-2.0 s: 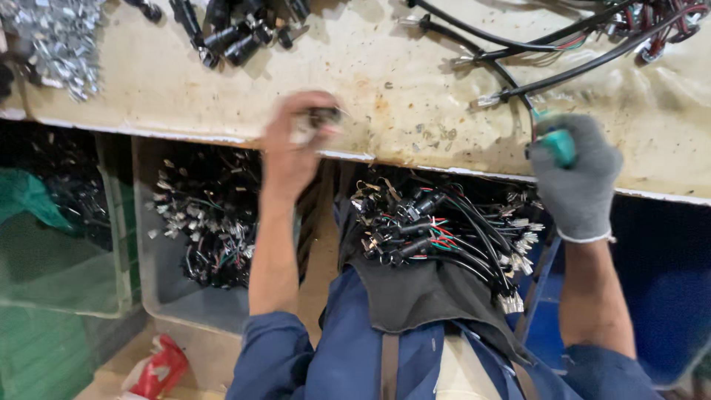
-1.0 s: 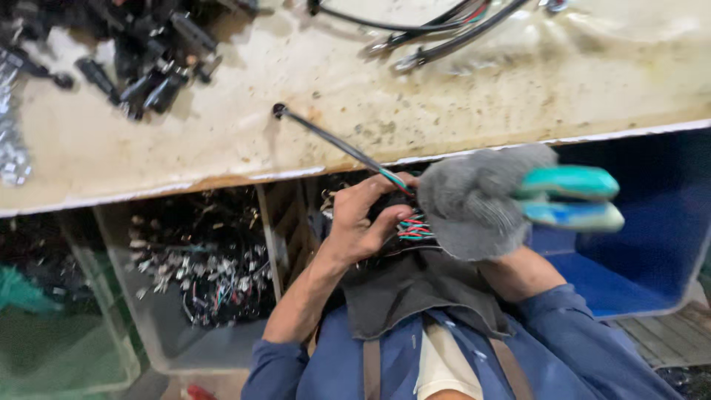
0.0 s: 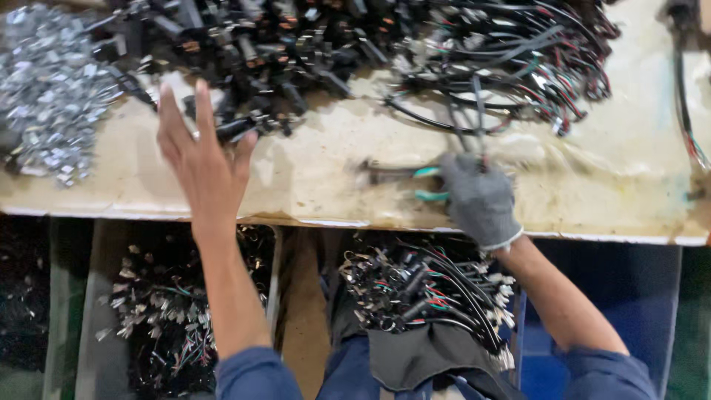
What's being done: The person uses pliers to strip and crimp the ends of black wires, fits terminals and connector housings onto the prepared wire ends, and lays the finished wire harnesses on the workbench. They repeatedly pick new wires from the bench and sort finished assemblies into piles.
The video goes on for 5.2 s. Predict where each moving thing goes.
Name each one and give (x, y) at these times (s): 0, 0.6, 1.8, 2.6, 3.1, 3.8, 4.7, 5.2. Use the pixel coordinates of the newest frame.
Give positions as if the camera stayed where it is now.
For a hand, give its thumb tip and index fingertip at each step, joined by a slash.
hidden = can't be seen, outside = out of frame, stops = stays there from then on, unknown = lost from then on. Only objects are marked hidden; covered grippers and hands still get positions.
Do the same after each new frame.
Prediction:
teal-handled pliers: (435, 184) (451, 163) (491, 232) (534, 211) (597, 257) (590, 216) (535, 204) (487, 206)
black sleeved wire harness: (478, 111) (455, 102) (468, 122) (464, 157) (401, 187) (445, 204) (464, 280) hidden
black key switch: hidden hidden (395, 197) (421, 241) (427, 254) (459, 276) (399, 312) hidden
black sleeved wire harness: hidden hidden hidden hidden (470, 140) (470, 140) (466, 131) (452, 143)
left hand: (260, 133)/(206, 86) (321, 93)/(280, 58) (390, 212)/(379, 192) (419, 249)/(425, 232) (433, 261)/(435, 241) (467, 286)/(465, 221) (367, 257)/(362, 235) (331, 204)/(320, 179)
right hand: (449, 186)/(446, 159) (448, 171)/(457, 142) (487, 213)/(483, 191) (499, 215)/(501, 213) (511, 243)/(503, 259) (526, 228)/(526, 222) (520, 204)/(526, 197) (499, 218)/(497, 191)

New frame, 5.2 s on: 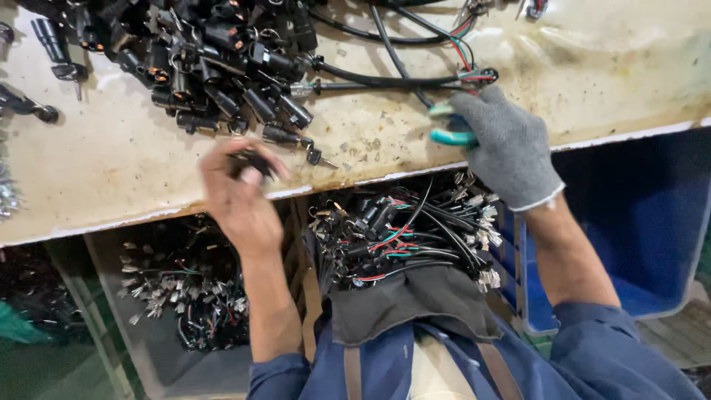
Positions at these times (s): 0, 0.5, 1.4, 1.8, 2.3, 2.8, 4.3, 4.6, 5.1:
teal-handled pliers: (455, 126) (447, 139) (520, 123) (525, 60) (442, 152) (506, 126) (509, 98) (457, 134) (490, 251)
black sleeved wire harness: (394, 58) (396, 62) (398, 104) (447, 158) hidden hidden hidden hidden hidden
black key switch: (251, 164) (382, 194) (387, 205) (373, 223) hidden hidden hidden hidden hidden
black sleeved wire harness: (383, 81) (383, 81) (383, 81) (383, 81) (365, 112) (381, 89) (464, 295) (451, 264) (451, 264)
black key switch: (283, 137) (283, 137) (283, 137) (283, 137) (283, 137) (323, 216) (360, 264) (363, 296) (363, 296)
black sleeved wire harness: (372, 87) (372, 87) (372, 87) (372, 87) (372, 87) (372, 87) (372, 87) (382, 100) (383, 133)
black key switch: hidden hidden hidden hidden hidden hidden (292, 108) (292, 108) (379, 210)
left hand: (255, 174)/(238, 147) (386, 199)/(396, 179) (387, 209)/(395, 176) (376, 236)/(393, 202) (351, 306)/(360, 300) (318, 231)/(331, 188) (379, 284)/(396, 246) (278, 124)/(307, 101) (379, 213)/(393, 194)
right hand: (473, 137)/(463, 106) (437, 149)/(441, 140) (450, 143)/(464, 145) (485, 48)/(485, 33) (447, 143)/(464, 139) (447, 143)/(461, 149) (492, 101)/(500, 85) (462, 133)/(469, 111) (423, 239)/(420, 217)

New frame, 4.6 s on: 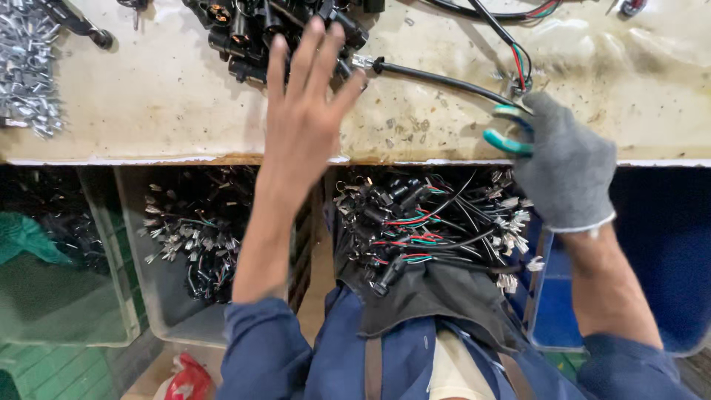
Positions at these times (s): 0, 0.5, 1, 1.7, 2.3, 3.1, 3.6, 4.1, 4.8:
teal-handled pliers: (511, 131) (526, 256) (638, 218) (494, 95) (531, 156) (612, 175) outside outside (509, 144)
black sleeved wire harness: (444, 81) (438, 116) (421, 114) (469, 242) hidden hidden hidden hidden hidden
black key switch: (347, 71) (419, 194) (425, 214) hidden hidden hidden hidden hidden hidden
black sleeved wire harness: (494, 24) (494, 24) (494, 24) (491, 16) (484, 28) (443, 88) (534, 213) hidden hidden
black key switch: hidden hidden hidden hidden (413, 152) (431, 192) (422, 207) (413, 221) (413, 221)
left hand: (331, 89)/(365, 69) (419, 197)/(435, 181) (433, 223)/(441, 201) (345, 48)/(370, 6) (424, 165)/(431, 135) (445, 208)/(449, 180) (462, 258)/(500, 220) (340, 157)/(331, 120) (320, 102)/(330, 72)
right hand: (515, 131)/(530, 109) (456, 232)/(459, 209) (520, 209)/(514, 222) (492, 92)/(512, 91) (494, 149)/(503, 131) (514, 161)/(514, 153) (460, 7)/outside outside (519, 141)/(528, 113)

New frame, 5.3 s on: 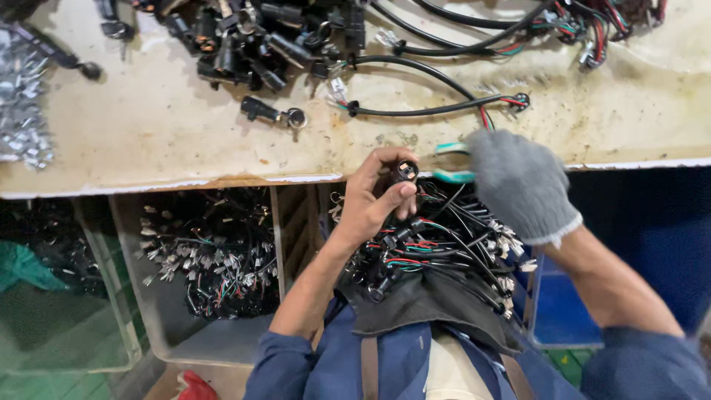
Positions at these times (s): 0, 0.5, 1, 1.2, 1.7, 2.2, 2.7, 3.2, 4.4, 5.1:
teal-handled pliers: (455, 163) (446, 240) (467, 256) (544, 214) (560, 140) (482, 95) (509, 95) (448, 235) (482, 42) (407, 100)
black sleeved wire harness: (428, 70) (406, 99) (408, 106) (411, 105) (407, 112) (469, 254) hidden hidden hidden hidden
black key switch: (402, 173) (403, 207) (415, 211) (421, 207) (421, 216) (411, 225) (402, 233) hidden hidden hidden
black sleeved wire harness: (428, 111) (400, 145) (400, 128) (400, 128) (400, 128) (405, 83) (428, 90) (363, 146) hidden hidden
black key switch: hidden hidden hidden hidden hidden hidden (368, 47) (408, 198) hidden hidden
black key switch: (262, 110) (262, 110) (262, 110) (262, 110) (262, 110) (262, 110) (262, 110) (262, 110) (262, 110) (281, 126)
left hand: (415, 188)/(414, 160) (422, 213)/(426, 181) (431, 218)/(441, 200) (431, 219)/(441, 197) (426, 227)/(431, 191) (407, 267)/(413, 227) (377, 76)/(360, 49) (431, 208)/(438, 174) (288, 146)/(260, 95) (292, 133)/(263, 110)
right hand: (477, 153)/(475, 141) (443, 233)/(420, 199) (448, 231)/(440, 219) (458, 214)/(466, 196) (468, 158)/(485, 117) (491, 93)/(500, 86) (497, 98)/(504, 92) (441, 202)/(444, 189) outside (451, 99)/(454, 36)

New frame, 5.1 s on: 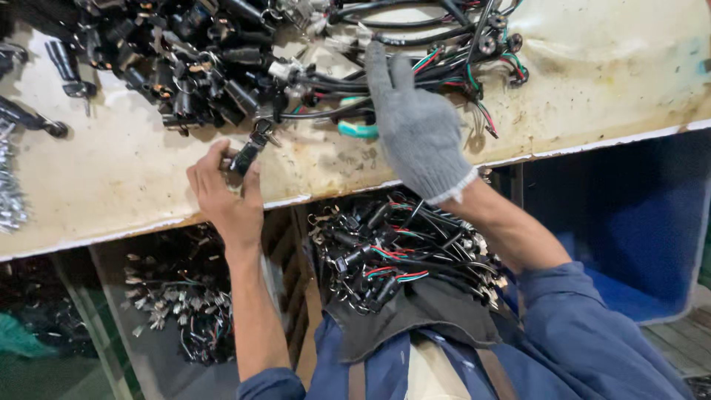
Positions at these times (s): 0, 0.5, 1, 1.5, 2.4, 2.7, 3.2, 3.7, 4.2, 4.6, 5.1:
teal-handled pliers: (361, 119) (477, 85) (448, 149) (422, 161) (415, 160) (438, 174) (465, 204) (555, 192) (498, 133) (403, 135) (420, 174)
black key switch: (246, 158) (253, 158) (243, 178) (329, 194) (340, 184) (354, 189) (377, 206) (376, 224) (369, 254) (363, 276) (357, 302)
black sleeved wire harness: hidden (515, 13) (447, 53) (447, 53) (417, 44) (443, 50) (420, 79) (349, 120) (410, 134) (481, 304) (442, 271)
black sleeved wire harness: hidden (483, 16) (395, 66) (396, 62) (392, 73) (391, 78) (391, 78) (391, 78) (391, 78) (411, 68) (479, 118)
left hand: (260, 163)/(228, 145) (266, 161)/(240, 157) (247, 184)/(221, 177) (344, 200)/(340, 187) (354, 189)/(349, 165) (362, 198)/(359, 173) (381, 209)/(393, 192) (387, 229)/(387, 207) (404, 263)/(424, 221) (373, 302)/(393, 275) (229, 97)/(203, 77)
right hand: (401, 113)/(393, 57) (477, 82)/(494, 74) (441, 150)/(451, 120) (426, 167)/(430, 144) (407, 160)/(416, 138) (450, 168)/(444, 156) (431, 195)/(423, 177) (442, 195)/(439, 186) (463, 145)/(455, 124) (390, 143)/(401, 120) (430, 177)/(424, 159)

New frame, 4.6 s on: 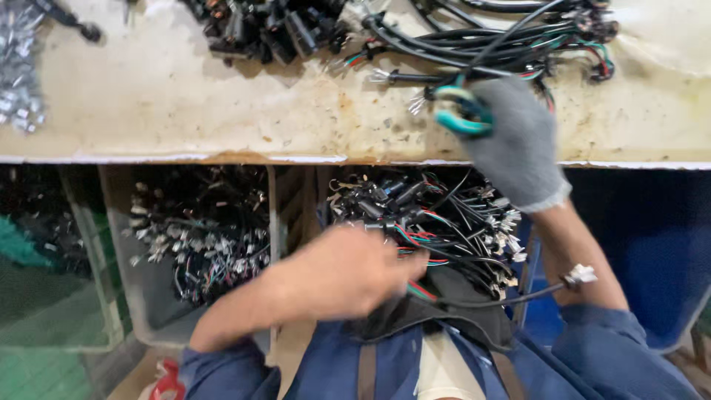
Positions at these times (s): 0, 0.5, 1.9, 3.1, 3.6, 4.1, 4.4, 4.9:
teal-handled pliers: (464, 112) (463, 160) (589, 194) (638, 127) (589, 158) (485, 159) (534, 153) (520, 241)
black key switch: (383, 251) (370, 276) hidden hidden hidden hidden hidden hidden
black sleeved wire harness: (500, 302) (464, 262) hidden hidden hidden hidden hidden hidden
black sleeved wire harness: (505, 36) (551, 110) (495, 155) (415, 209) (415, 209) (415, 209) (415, 209) hidden
black key switch: hidden (273, 22) (417, 210) hidden hidden hidden hidden hidden
black sleeved wire harness: hidden hidden hidden hidden hidden (501, 15) (509, 25) (483, 99)
black key switch: hidden hidden hidden hidden hidden (271, 27) (334, 107) (414, 193)
left hand: (390, 279)/(416, 256) (294, 31)/(271, 0) (439, 218)/(444, 195) (487, 87)/(533, 35) (461, 79)/(481, 42) (286, 23)/(259, 2) (344, 124)/(314, 88) (429, 206)/(441, 167)
right hand: (447, 119)/(468, 96) (472, 165)/(472, 144) (480, 178)/(475, 172) (591, 136)/(608, 133) (551, 115)/(564, 104) (489, 148)/(492, 134) (540, 129)/(538, 128) (454, 206)/(458, 208)

